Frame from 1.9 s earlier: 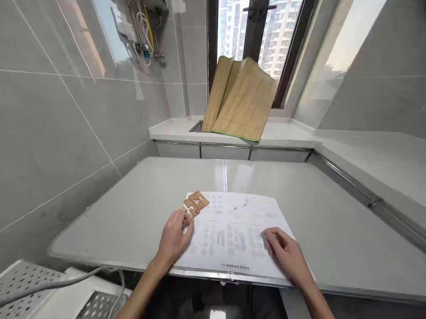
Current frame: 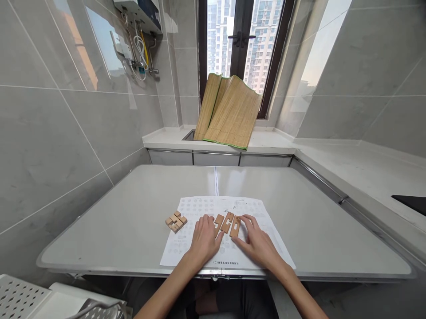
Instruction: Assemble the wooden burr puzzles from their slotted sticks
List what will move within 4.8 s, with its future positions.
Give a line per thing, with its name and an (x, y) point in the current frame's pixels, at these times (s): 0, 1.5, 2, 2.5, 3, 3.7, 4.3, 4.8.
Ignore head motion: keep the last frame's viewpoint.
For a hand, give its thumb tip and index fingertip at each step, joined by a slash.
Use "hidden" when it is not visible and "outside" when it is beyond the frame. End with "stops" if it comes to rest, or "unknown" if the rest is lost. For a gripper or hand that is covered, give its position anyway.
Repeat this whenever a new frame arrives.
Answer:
dark flat slotted wooden piece: (218, 224) (214, 243) (217, 249) (217, 245) (214, 241) (212, 238) stops
dark flat slotted wooden piece: (235, 227) (227, 247) (230, 251) (222, 238) (226, 236) (219, 231) stops
left hand: (221, 231)/(217, 224) (211, 239)/(213, 244) (214, 243)/(218, 248) (214, 240)/(217, 245) (211, 239)/(214, 243) (209, 238)/(211, 240) stops
right hand: (237, 236)/(237, 219) (228, 265)/(228, 231) (232, 271)/(229, 235) (224, 250)/(224, 231) (226, 247)/(227, 235) (221, 245)/(221, 224) (222, 248)/(220, 227) (221, 247)/(219, 227)

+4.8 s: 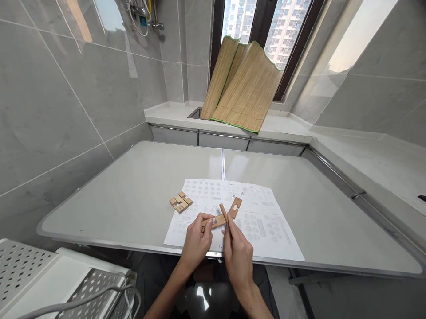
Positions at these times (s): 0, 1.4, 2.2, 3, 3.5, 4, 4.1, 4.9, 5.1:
dark flat slotted wooden piece: (224, 214) (220, 213) (218, 213) (214, 216) (218, 219) (224, 222) (225, 224) (224, 229) (224, 229)
left hand: (214, 218)/(214, 223) (211, 218)/(211, 220) (212, 219)/(212, 222) (212, 220)/(212, 223) (214, 218)/(211, 214) (218, 220)/(214, 220) (219, 222)/(215, 221) (219, 223)/(218, 222) (219, 224)/(218, 223)
right hand: (228, 231)/(226, 211) (226, 227)/(221, 207) (222, 230)/(218, 208) (221, 232)/(215, 210) (221, 231)/(219, 210) (234, 215)/(238, 192) (233, 215)/(235, 193) (231, 229)/(227, 202) (232, 231)/(227, 203)

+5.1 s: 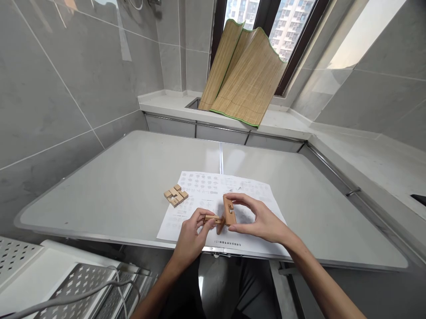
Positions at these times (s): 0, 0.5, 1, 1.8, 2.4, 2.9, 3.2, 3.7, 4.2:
dark flat slotted wooden piece: (216, 220) (215, 220) (220, 223) (222, 218) (266, 189) (271, 189) stops
dark flat slotted wooden piece: (220, 224) (220, 227) (225, 220) (224, 216) (267, 187) (271, 187) stops
dark flat wooden piece with side notch: (229, 211) (228, 212) (223, 228) (221, 223) (268, 189) (272, 190) stops
left hand: (216, 219)/(215, 218) (215, 219)/(215, 219) (218, 222)/(216, 221) (211, 217)/(215, 201) (214, 221)/(219, 217) (212, 223)/(218, 221) (214, 221)/(219, 219) (216, 221)/(220, 219) (187, 196)/(175, 182)
right hand: (229, 227)/(225, 197) (228, 230)/(224, 198) (223, 244)/(217, 211) (218, 233)/(221, 207) (265, 186)/(270, 186) (272, 186)/(279, 187) (285, 198)/(287, 197) (283, 201)/(284, 200) (283, 202)/(284, 199)

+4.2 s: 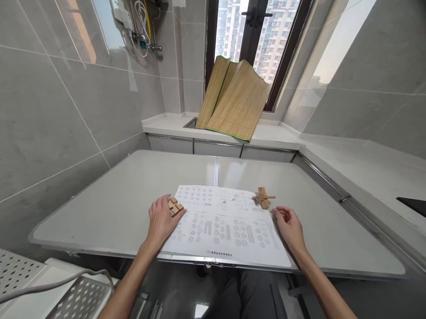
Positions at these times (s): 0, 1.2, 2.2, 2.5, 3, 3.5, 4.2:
light notched wooden stick: (177, 204) (225, 195) (225, 190) (224, 188) (220, 191) (211, 180) (209, 181)
light notched wooden stick: (170, 210) (217, 194) (212, 187) (212, 190) (212, 190) (212, 190) (224, 177)
light notched wooden stick: (173, 207) (221, 191) (216, 184) stops
left hand: (183, 209)/(173, 196) (229, 206)/(228, 188) (222, 203)/(218, 188) (222, 206)/(215, 192) (216, 184)/(217, 194) (210, 179)/(215, 181) (216, 183)/(208, 173)
right hand: (276, 211)/(277, 208) (232, 187)/(231, 189) (225, 193)/(227, 192) (227, 190)/(225, 188) (224, 191)/(221, 189) (217, 205)/(214, 195) (229, 182)/(227, 185)

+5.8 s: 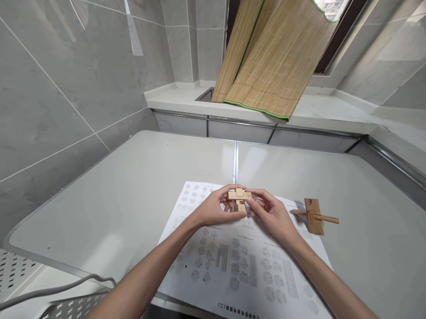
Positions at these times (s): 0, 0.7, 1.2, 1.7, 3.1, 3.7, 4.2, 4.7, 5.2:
light notched wooden stick: (240, 198) (231, 186) (237, 191) (239, 193) (241, 203) (244, 200) (246, 195) (278, 191) (284, 191)
light notched wooden stick: (240, 195) (229, 185) (234, 189) (237, 191) (237, 200) (237, 198) (241, 192) (283, 192) (287, 191)
light notched wooden stick: (244, 211) (244, 202) (254, 198) (258, 200) (246, 204) (247, 202) (251, 195) (276, 194) (284, 194)
left hand: (247, 215)/(248, 192) (241, 196)/(236, 181) (246, 205)/(241, 182) (248, 208)/(244, 183) (252, 219)/(248, 193) (250, 216)/(250, 189) (248, 210)/(244, 179) (242, 196)/(241, 184) (236, 193)/(240, 187)
right hand: (247, 199)/(244, 194) (240, 210)/(242, 192) (260, 195)/(248, 190) (261, 194)/(249, 192) (251, 207)/(243, 200) (250, 200)/(247, 201) (255, 194)/(254, 202) (276, 188)/(277, 196) (251, 197)/(253, 208)

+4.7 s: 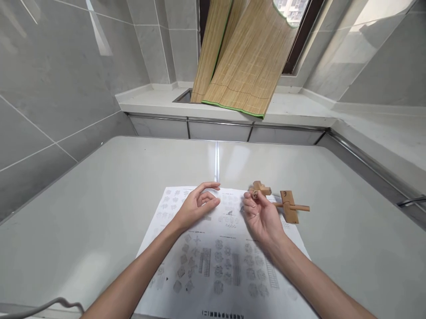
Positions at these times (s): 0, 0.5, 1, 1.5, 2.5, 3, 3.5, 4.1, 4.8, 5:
dark flat slotted wooden piece: (292, 206) (292, 206) (292, 206) (292, 206) (292, 206) (292, 206) (292, 206) (293, 195) (261, 197) (259, 201)
dark flat slotted wooden piece: (288, 208) (288, 208) (288, 208) (288, 208) (288, 208) (288, 208) (288, 208) (287, 196) (262, 192) (257, 198)
dark flat wooden piece with side notch: (289, 206) (289, 206) (289, 206) (289, 206) (289, 206) (289, 206) (289, 206) (287, 194) (265, 203) (260, 210)
light notched wooden stick: (256, 192) (264, 191) stops
left hand: (221, 199)/(221, 187) (215, 197)/(220, 190) (215, 199)/(219, 192) (217, 199)/(221, 193) (233, 244)/(236, 214) (223, 211)/(227, 208) (211, 177)/(214, 177) (212, 179)/(216, 180) (226, 183)/(226, 184) (247, 206)/(245, 192)
right hand: (254, 187)/(256, 195) (229, 199)/(233, 210) (228, 204)/(230, 199) (235, 200)/(233, 199) (234, 205)/(230, 205) (264, 196)/(258, 205) (297, 184)/(287, 208) (286, 185)/(288, 203) (250, 203)/(257, 218) (249, 210)/(248, 214)

